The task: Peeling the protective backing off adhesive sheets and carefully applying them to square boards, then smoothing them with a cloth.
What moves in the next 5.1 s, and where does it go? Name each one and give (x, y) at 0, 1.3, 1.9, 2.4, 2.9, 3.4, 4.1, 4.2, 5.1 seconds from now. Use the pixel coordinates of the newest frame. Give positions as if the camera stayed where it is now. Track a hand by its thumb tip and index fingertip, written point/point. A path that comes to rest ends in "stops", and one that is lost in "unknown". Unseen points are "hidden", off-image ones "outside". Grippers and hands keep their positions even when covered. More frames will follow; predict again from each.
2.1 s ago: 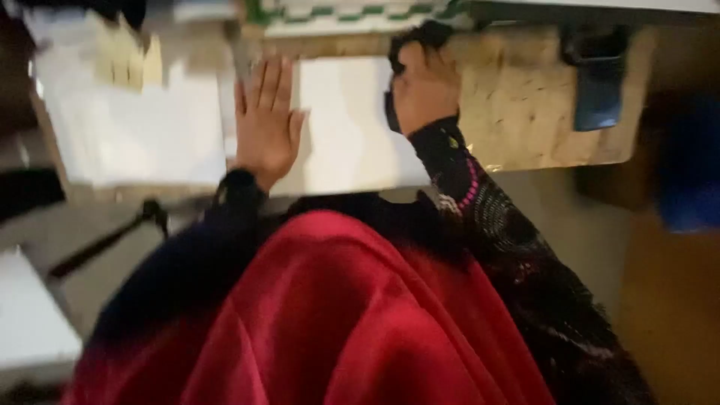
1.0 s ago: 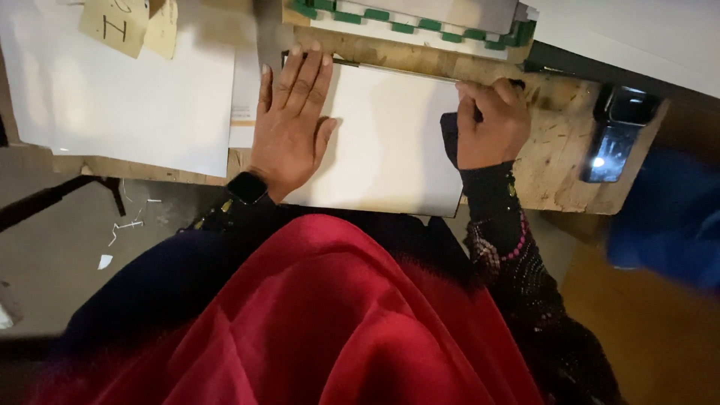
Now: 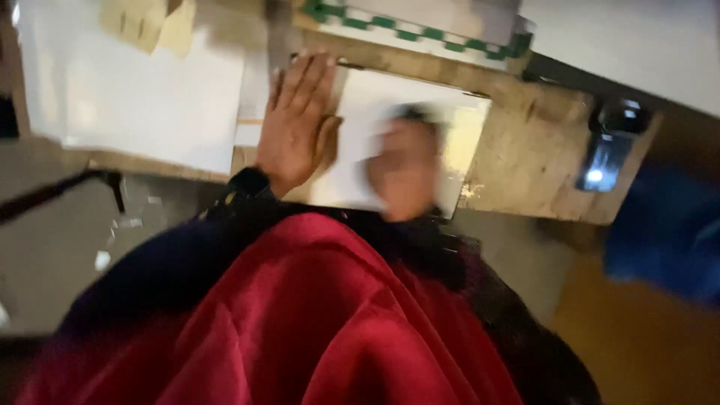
black cloth: (405, 141) (421, 68) (456, 125) (356, 131) (505, 125) (527, 139) stops
white-covered board: (380, 141) (380, 141) (380, 141) (380, 141) (380, 141) (380, 143) (404, 144) (407, 144) (419, 139)
stack of brown green-edged boards: hidden hidden hidden hidden hidden hidden (300, 134) (303, 137) (120, 190)
left hand: (339, 114)/(332, 62) (307, 114)/(294, 53) (290, 123)/(286, 63) (302, 133)/(301, 64) (285, 143)/(289, 103) (297, 189)/(308, 159) (320, 128)/(285, 121) (334, 128)/(291, 124) (26, 268)/(1, 215)
right hand: (397, 148)/(387, 133) (406, 75)/(411, 35) (405, 128)/(427, 116) (350, 165)/(355, 170) (494, 115)/(516, 127) (457, 161)/(474, 148) (483, 142)/(490, 141) (486, 145)/(493, 143) (506, 142)/(499, 123)

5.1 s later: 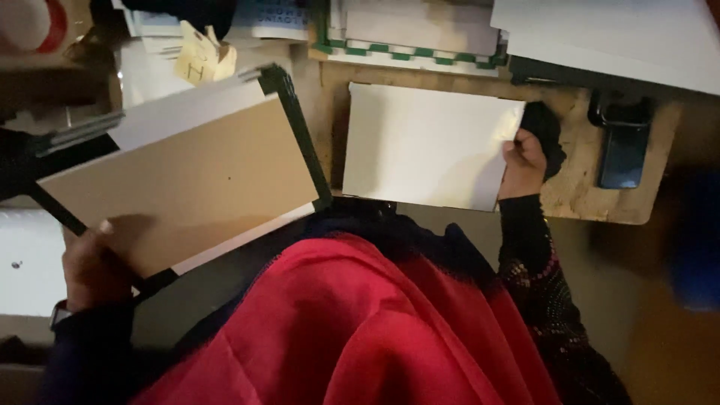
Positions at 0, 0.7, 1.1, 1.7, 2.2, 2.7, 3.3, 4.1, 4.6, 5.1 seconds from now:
stack of brown green-edged boards: (186, 182) (382, 145) (390, 137) (401, 150) (396, 147) (406, 147) (319, 172) stops
white adhesive sheet: hidden hidden hidden hidden hidden outside outside outside (337, 196) (387, 143)
left hand: (118, 229)/(107, 193) (321, 144)/(302, 118) (305, 178)/(240, 91) (339, 160)/(289, 99) (346, 138)/(297, 98) (349, 166)/(342, 112) outside outside (250, 146)/(243, 149) (314, 99)/(294, 94)
right hand: (507, 142)/(503, 128) (440, 156)/(441, 136) (453, 187)/(473, 144) (450, 167)/(473, 133) (434, 135)/(488, 111) (419, 197)/(455, 163) (189, 238)/(168, 229) (166, 208)/(151, 210) (452, 176)/(467, 180) (471, 123)/(492, 150)

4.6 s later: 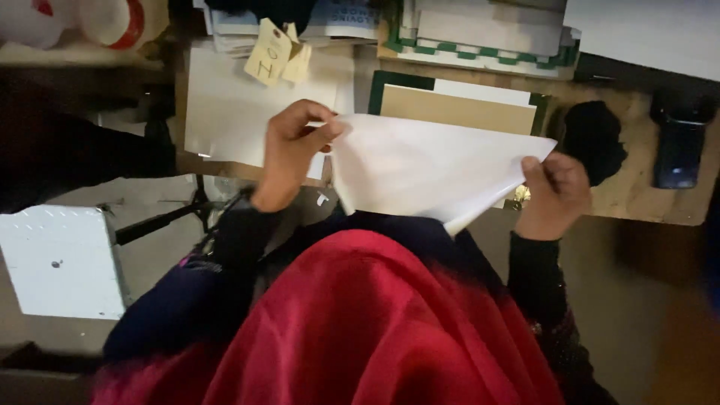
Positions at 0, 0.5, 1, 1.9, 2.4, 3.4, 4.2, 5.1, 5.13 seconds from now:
white adhesive sheet: (433, 169) (466, 128) (465, 121) (461, 128) (460, 128) (464, 129) (457, 132) (460, 150) (461, 146)
left hand: (340, 123)/(332, 126) (387, 85)/(368, 80) (388, 83)/(353, 72) (389, 83)/(360, 71) (394, 80)/(364, 67) (390, 81)/(357, 70) (388, 102)/(393, 79) (445, 151)/(446, 111) (443, 153)/(440, 110)
right hand: (526, 160)/(542, 163) (535, 112)/(558, 138) (529, 115)/(556, 135) (537, 112)/(558, 123) (538, 115)/(557, 123) (530, 113)/(551, 128) (527, 136)/(535, 118) (436, 140)/(466, 105) (435, 143)/(468, 106)

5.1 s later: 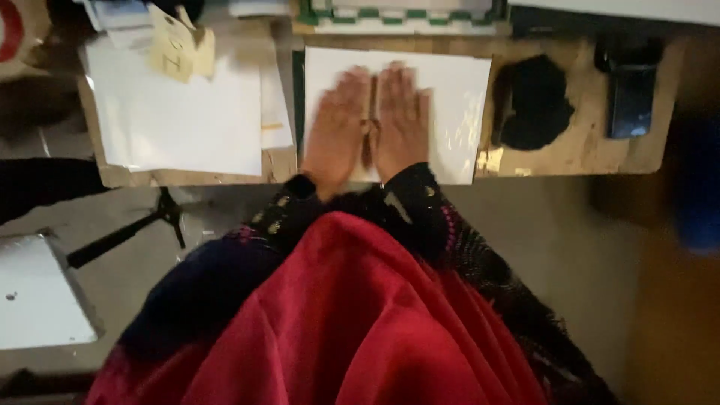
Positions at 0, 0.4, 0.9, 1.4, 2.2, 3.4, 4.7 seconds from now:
black cloth: (533, 102) (533, 102) (533, 102) (338, 170) (340, 52) (363, 129) (324, 154)
left hand: (375, 125)/(363, 77) (357, 141)/(335, 88) (256, 133)/(233, 93) (321, 212)/(319, 177) (310, 201)/(314, 171) (327, 116)/(333, 71) (278, 81)/(309, 39)
right hand: (364, 116)/(394, 69) (398, 153)/(453, 97) (537, 113)/(566, 98) (352, 178)/(326, 151) (330, 58)/(305, 16) (378, 143)/(386, 131) (317, 159)/(303, 139)

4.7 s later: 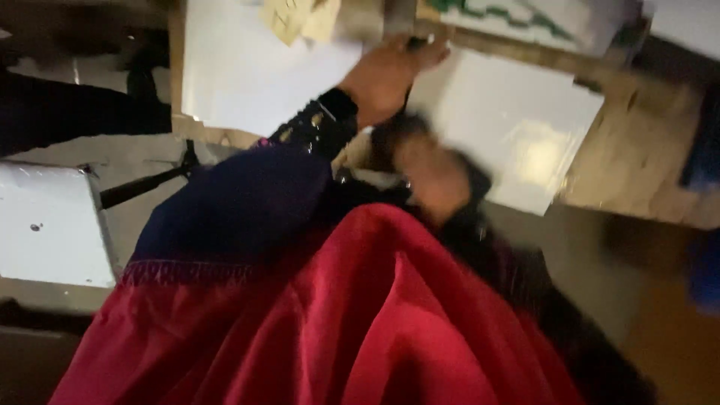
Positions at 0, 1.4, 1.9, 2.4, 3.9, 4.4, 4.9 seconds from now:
black cloth: (419, 155) (458, 124) (588, 135) (575, 157) (598, 184) (563, 219) (542, 235)
left hand: (399, 75)/(448, 39) (409, 155)/(456, 39) (408, 159)/(450, 44) (406, 158)/(452, 45) (411, 159)/(449, 42) (417, 157)/(461, 42) (410, 159)/(458, 44)
right hand: (414, 159)/(406, 137) (464, 134)/(464, 100) (561, 162)/(583, 128) (567, 174)/(595, 139) (602, 189)/(597, 179) (540, 237)/(538, 214) (537, 248)/(533, 226)

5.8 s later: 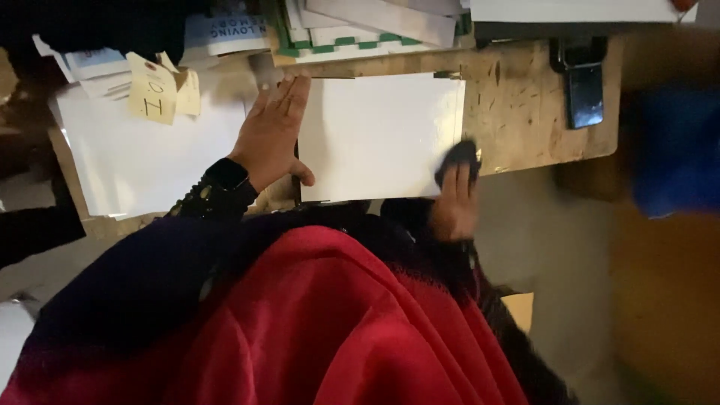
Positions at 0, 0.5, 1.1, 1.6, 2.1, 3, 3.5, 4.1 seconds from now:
black cloth: (457, 171) (415, 106) (326, 171) (458, 187) (509, 105) (520, 108) stops
stack of brown green-edged boards: hidden (290, 138) (290, 138) (290, 138) (290, 138) (306, 146) (325, 151) (291, 188)
white adhesive sheet: (380, 137) (380, 137) (380, 137) (380, 137) (380, 137) (401, 132) (407, 130) (518, 132)
left hand: (316, 187)/(305, 78) (315, 177)/(254, 80) (287, 172)/(283, 99) (297, 179)/(296, 97) (305, 176)/(296, 149) (331, 123)/(294, 139) (360, 135)/(317, 130) (226, 244)/(233, 237)
right hand: (445, 190)/(453, 163) (404, 141)/(405, 116) (320, 193)/(308, 189) (479, 198)/(467, 195) (478, 112)/(492, 95) (468, 124)/(479, 113) (502, 140)/(490, 143) (596, 124)/(581, 119)

